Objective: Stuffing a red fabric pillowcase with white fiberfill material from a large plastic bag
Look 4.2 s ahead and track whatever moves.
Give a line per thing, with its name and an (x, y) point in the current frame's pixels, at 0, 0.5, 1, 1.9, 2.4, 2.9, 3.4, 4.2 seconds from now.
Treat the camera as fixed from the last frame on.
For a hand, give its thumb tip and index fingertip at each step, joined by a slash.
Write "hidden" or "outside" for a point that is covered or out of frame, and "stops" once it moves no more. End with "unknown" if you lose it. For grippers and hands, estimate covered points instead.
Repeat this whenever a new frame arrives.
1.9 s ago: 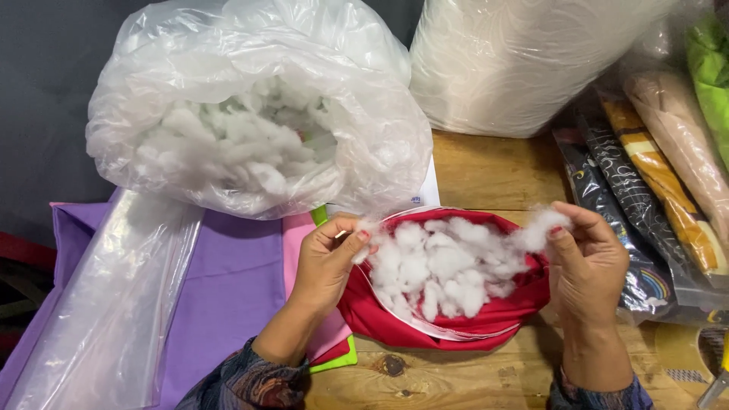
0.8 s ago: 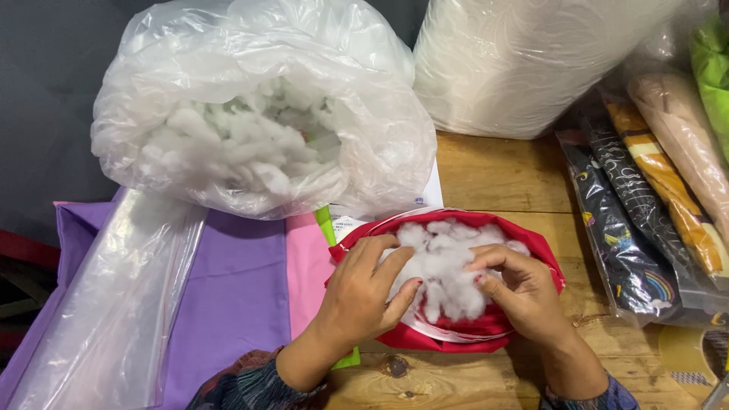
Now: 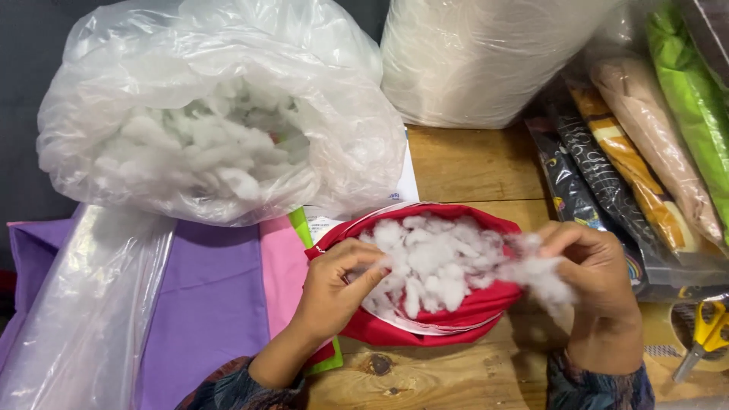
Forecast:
handful of white fiberfill: hidden hidden hidden hidden (237, 142) (262, 142) (259, 131) (378, 219)
small tuft of white fiberfill: (535, 273) (488, 277) hidden hidden hidden hidden hidden hidden
left hand: (385, 270)/(387, 262) (398, 300)/(398, 277) (442, 325)/(423, 272) (230, 209)/(215, 159) (232, 158)/(229, 147) (256, 163)/(246, 135) (231, 139)/(251, 135) (311, 211)/(375, 199)
right hand: (549, 265)/(544, 257) (498, 277)/(488, 272) (430, 270)/(422, 227) (276, 218)/(241, 174) (246, 147)/(241, 127) (266, 160)/(262, 135) (260, 133)/(267, 121) (386, 233)/(384, 206)

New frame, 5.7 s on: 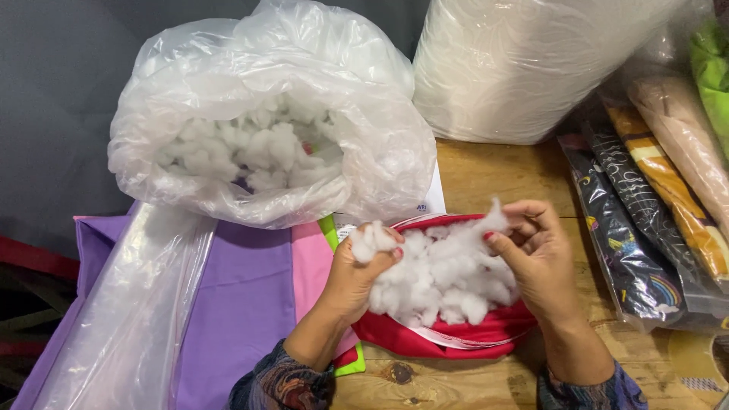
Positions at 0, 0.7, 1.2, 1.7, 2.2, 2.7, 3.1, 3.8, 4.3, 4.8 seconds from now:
handful of white fiberfill: (378, 244) (378, 242) (391, 249) (415, 273) (401, 264) (404, 268) (396, 270) (407, 280) (402, 276) (409, 284)
left hand: (401, 249)/(393, 236) (402, 254)/(398, 240) (413, 265)/(407, 248) (437, 290)/(437, 254) (426, 276)/(421, 246) (440, 289)/(428, 259) (433, 282)/(412, 270) (440, 300)/(413, 278) (432, 287)/(418, 277) (434, 297)/(408, 283)
right hand: (486, 235)/(509, 206) (494, 248)/(486, 242) (462, 260)/(462, 229) (442, 276)/(437, 267) (515, 227)/(520, 220) (481, 250)/(481, 241) (464, 260)/(466, 251) (456, 264)/(456, 262) (472, 273)/(460, 244) (439, 289)/(428, 271)

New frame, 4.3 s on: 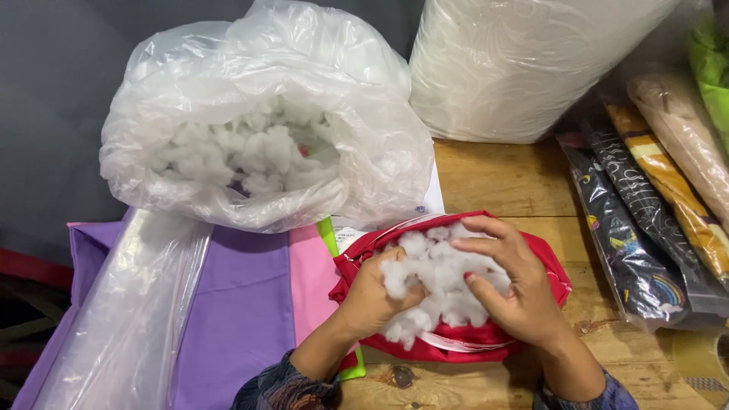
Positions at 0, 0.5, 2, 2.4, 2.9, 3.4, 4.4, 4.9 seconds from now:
handful of white fiberfill: (400, 278) (407, 287) (428, 275) (413, 280) (383, 266) (392, 273) (381, 256) (395, 264)
left hand: (430, 289)/(416, 279) (432, 299)/(405, 286) (441, 292)/(433, 264) (434, 280)/(429, 268) (391, 243)/(393, 236) (396, 246)/(398, 241) (391, 264)/(385, 231) (404, 269)/(397, 238)
right hand: (471, 274)/(457, 245) (437, 291)/(426, 273) (461, 270)/(455, 267) (441, 283)/(438, 271) (480, 259)/(466, 250) (412, 329)/(420, 287) (465, 268)/(474, 248) (425, 300)/(429, 272)

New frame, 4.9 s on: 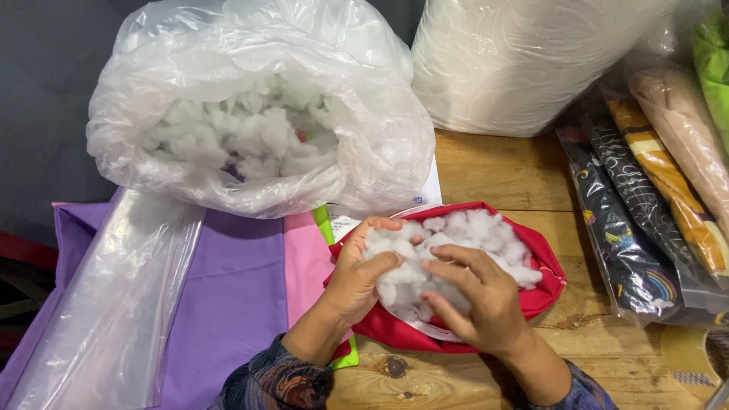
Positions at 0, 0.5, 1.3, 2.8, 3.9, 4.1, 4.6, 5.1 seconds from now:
handful of white fiberfill: (394, 255) (409, 259) (412, 251) (419, 263) (389, 242) (398, 253) (414, 264) (424, 268)
left hand: (403, 260)/(397, 228) (424, 273)/(425, 241) (400, 253)/(381, 242) (421, 267)/(415, 251) (381, 237)/(378, 233) (388, 238)/(393, 236) (422, 271)/(427, 250) (427, 278)/(420, 268)
right hand: (424, 292)/(430, 263) (430, 277)/(427, 271) (462, 270)/(460, 257) (430, 298)/(448, 255) (494, 236)/(497, 228) (461, 251)/(452, 245) (427, 296)/(437, 267) (462, 267)/(462, 263)

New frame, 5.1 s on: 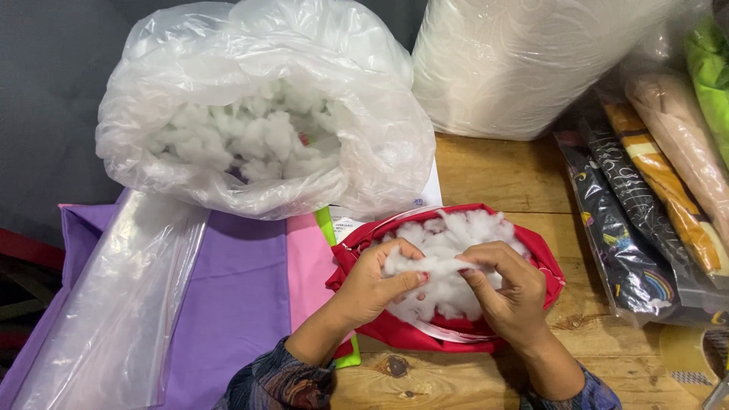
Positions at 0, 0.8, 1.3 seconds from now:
handful of white fiberfill: (424, 268) (414, 268) (360, 231)
left hand: (427, 277)/(420, 268) (420, 272)/(407, 269) (367, 227)/(353, 222)
right hand: (462, 266)/(461, 263) (464, 263)/(462, 261) (458, 259)/(474, 254)

